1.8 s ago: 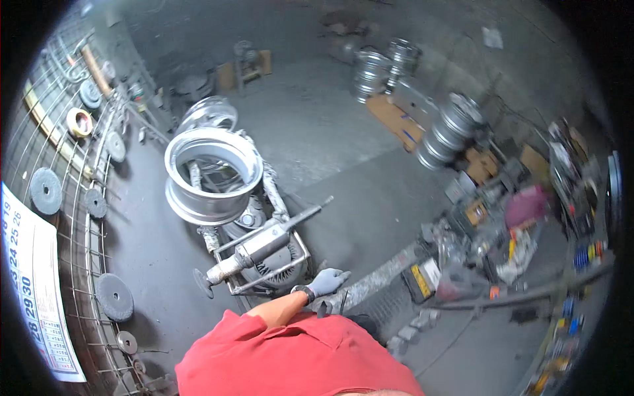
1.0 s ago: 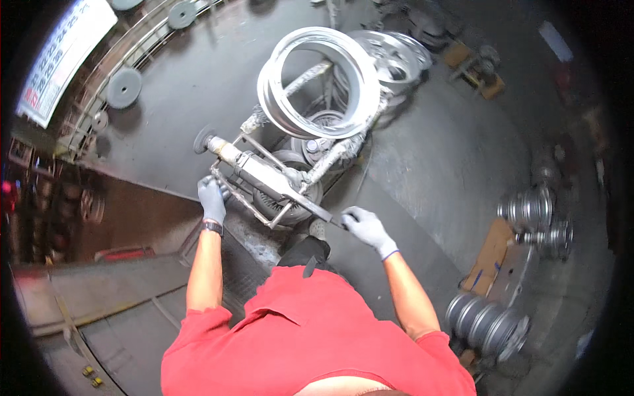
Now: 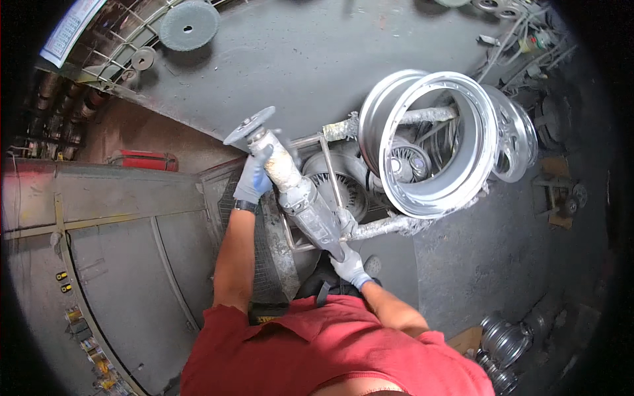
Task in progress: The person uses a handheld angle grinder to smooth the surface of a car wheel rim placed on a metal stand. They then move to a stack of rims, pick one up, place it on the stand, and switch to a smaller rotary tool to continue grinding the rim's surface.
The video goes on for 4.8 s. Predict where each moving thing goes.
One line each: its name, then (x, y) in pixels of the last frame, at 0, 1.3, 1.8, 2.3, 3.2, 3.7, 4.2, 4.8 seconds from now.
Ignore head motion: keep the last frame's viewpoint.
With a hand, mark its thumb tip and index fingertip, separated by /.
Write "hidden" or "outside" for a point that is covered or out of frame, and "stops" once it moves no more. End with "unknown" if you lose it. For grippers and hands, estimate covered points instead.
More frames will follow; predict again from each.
large gray handheld grinder: (297, 196) (476, 255) (486, 253) (499, 238) (494, 247) (484, 249) (461, 248) (496, 238)
left hand: (275, 147)/(278, 137) (455, 211)/(454, 207) (468, 206)/(462, 203) (480, 195)/(475, 192) (474, 203)/(467, 199) (460, 208)/(452, 202) (432, 210)/(424, 204) (478, 207)/(473, 204)
right hand: (329, 257)/(336, 243) (485, 285)/(478, 265) (505, 278)/(498, 268) (519, 265)/(512, 255) (515, 269)/(507, 260) (506, 268)/(500, 253) (480, 260)/(473, 248) (511, 250)/(506, 238)

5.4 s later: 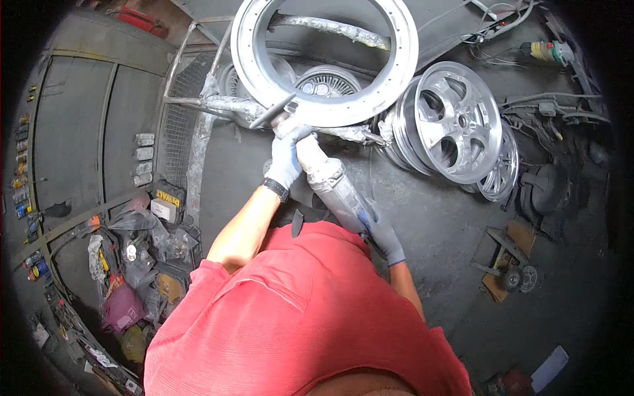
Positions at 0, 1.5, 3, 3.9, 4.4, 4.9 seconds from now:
large gray handheld grinder: (328, 180) (373, 201) (408, 190) (387, 195) (373, 186) (402, 191)
left hand: (307, 130)/(306, 127) (369, 148)/(370, 140) (393, 132)/(387, 126) (372, 136)/(363, 127) (351, 134)/(344, 126) (380, 138)/(372, 130)
right hand: (362, 215)/(363, 204) (396, 242)/(395, 233) (437, 233)/(434, 226) (416, 235)/(412, 227) (407, 223)/(407, 211) (431, 222)/(430, 210)

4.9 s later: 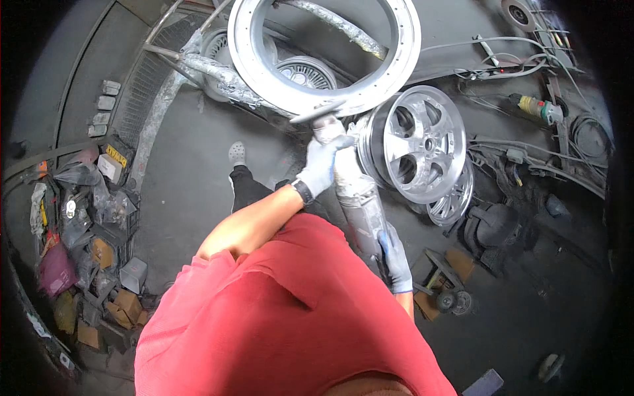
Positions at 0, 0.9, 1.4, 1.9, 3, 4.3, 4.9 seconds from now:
large gray handheld grinder: (357, 195) (348, 187) (353, 192) (338, 188) (304, 187) (285, 166) (342, 206)
left hand: (348, 139)/(341, 129) (337, 133)/(333, 125) (355, 130)/(349, 123) (334, 125)/(330, 117) (317, 126)/(314, 117) (284, 105)/(281, 96) (344, 148)/(337, 135)
right hand: (380, 231)/(380, 220) (377, 229)/(374, 217) (379, 248)/(372, 239) (364, 239)/(362, 232) (321, 243)/(315, 234) (311, 217)/(308, 208) (361, 245)/(356, 237)

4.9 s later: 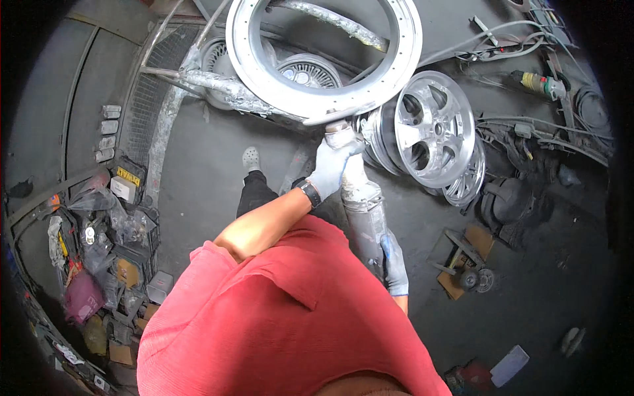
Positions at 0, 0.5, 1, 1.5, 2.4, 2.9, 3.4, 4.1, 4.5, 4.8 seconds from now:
large gray handheld grinder: (363, 201) (283, 151) (256, 148) (249, 161) (286, 170) (353, 186) (325, 185) (289, 177) (355, 194) (327, 191)
left hand: (358, 145)/(350, 133) (274, 89)/(270, 79) (222, 107)/(223, 101) (203, 132)/(198, 119) (271, 111)/(277, 111) (354, 121)/(354, 121) (340, 122)/(343, 125) (303, 113)/(303, 114) (358, 129)/(358, 128) (334, 128)/(334, 127)
right hand: (384, 237)/(378, 229) (313, 194)/(312, 184) (377, 104)/(383, 109) (402, 44)/(409, 54) (318, 211)/(312, 204) (373, 258)/(373, 237) (325, 263)/(337, 244) (302, 248)/(306, 230) (366, 260)/(373, 242) (339, 258)/(346, 240)

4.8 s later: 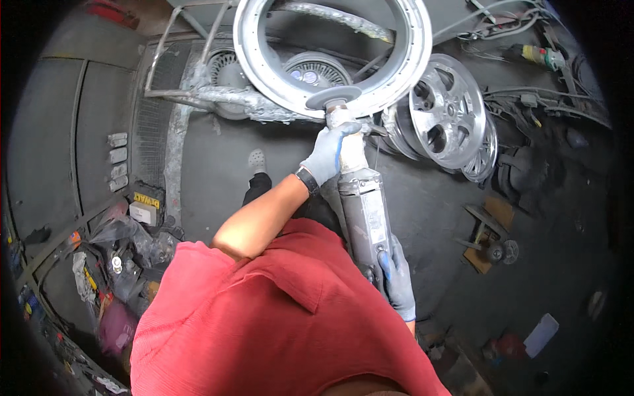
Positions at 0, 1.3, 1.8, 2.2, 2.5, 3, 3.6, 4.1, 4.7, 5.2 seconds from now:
large gray handheld grinder: (361, 189) (388, 191) (324, 168) (351, 182) (386, 192) (342, 171) (387, 183) (344, 170) (366, 191) (334, 183)
left hand: (357, 126)/(356, 124) (380, 129)/(378, 125) (308, 104)/(308, 103) (337, 125)/(332, 119) (373, 136)/(368, 127) (320, 120)/(313, 112) (374, 139)/(365, 126) (319, 126)/(318, 119) (361, 137)/(351, 124) (325, 125)/(319, 114)
right hand: (382, 251)/(384, 233) (411, 248)/(411, 231) (360, 224)/(357, 206) (384, 229)/(381, 216) (411, 234)/(410, 220) (380, 209)/(378, 194) (414, 215)/(412, 202) (380, 201)/(379, 185) (390, 231)/(384, 220) (363, 227)/(358, 216)

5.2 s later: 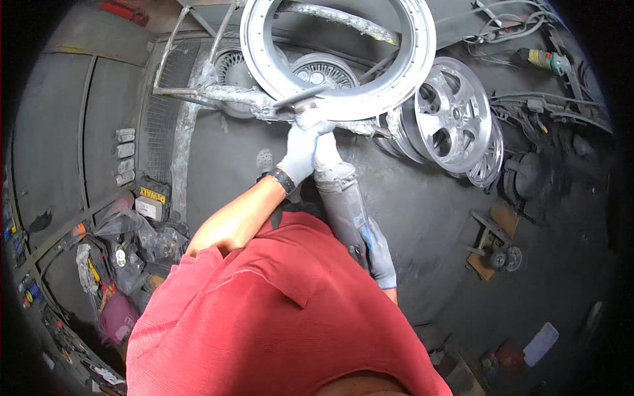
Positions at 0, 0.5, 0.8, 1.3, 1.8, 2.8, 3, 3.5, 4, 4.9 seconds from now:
large gray handheld grinder: (337, 183) (345, 191) (354, 195) (370, 195) (339, 185) (386, 192) (355, 192) (318, 176) (374, 200) (275, 184)
left hand: (330, 126)/(323, 115) (351, 131)/(345, 121) (359, 133)/(354, 124) (372, 134)/(368, 126) (336, 122)/(330, 110) (388, 130)/(385, 124) (361, 131)/(358, 127) (323, 115)/(319, 105) (371, 139)/(366, 129) (247, 147)/(245, 148)
right hand: (365, 228)/(361, 218) (367, 244)/(359, 233) (368, 251)/(362, 242) (388, 249)/(384, 236) (365, 235)/(363, 223) (402, 247)/(403, 237) (371, 250)/(368, 241) (340, 235)/(334, 227) (394, 248)/(392, 237) (422, 67)/(430, 70)

